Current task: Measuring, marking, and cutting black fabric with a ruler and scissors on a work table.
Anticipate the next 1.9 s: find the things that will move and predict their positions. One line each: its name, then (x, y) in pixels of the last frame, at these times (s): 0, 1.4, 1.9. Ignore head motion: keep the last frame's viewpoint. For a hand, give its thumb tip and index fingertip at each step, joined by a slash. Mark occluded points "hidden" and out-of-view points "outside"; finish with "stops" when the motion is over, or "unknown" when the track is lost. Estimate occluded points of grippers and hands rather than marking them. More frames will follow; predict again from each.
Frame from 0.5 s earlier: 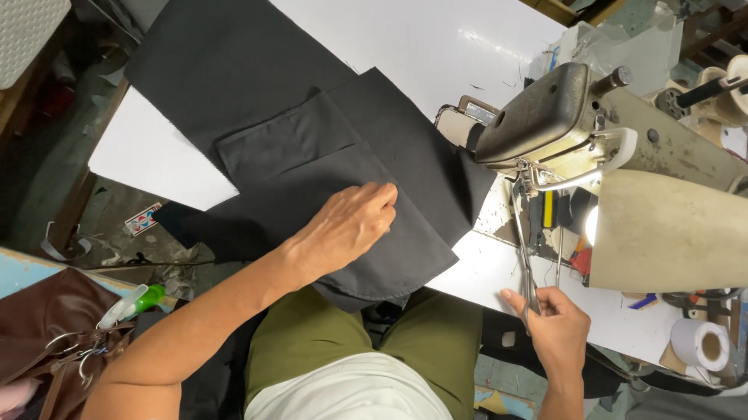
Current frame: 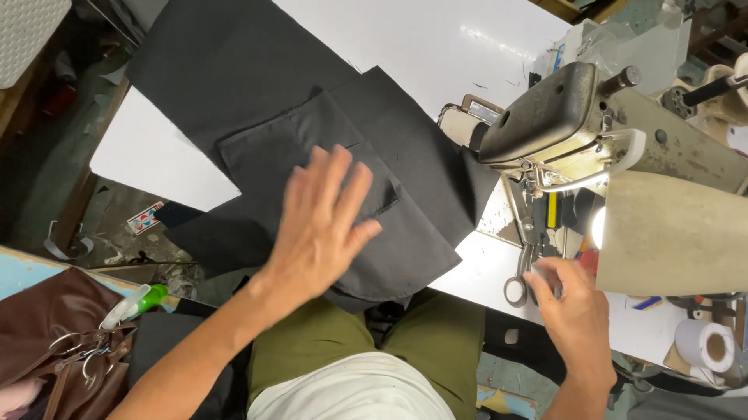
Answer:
black fabric panel with pocket: (302, 154) (334, 163) (339, 161)
left hand: (378, 220)/(364, 172) (360, 226)/(358, 197) (361, 176)/(355, 172)
right hand: (530, 279)/(536, 270) (379, 270)/(389, 244) (393, 234)/(388, 229)

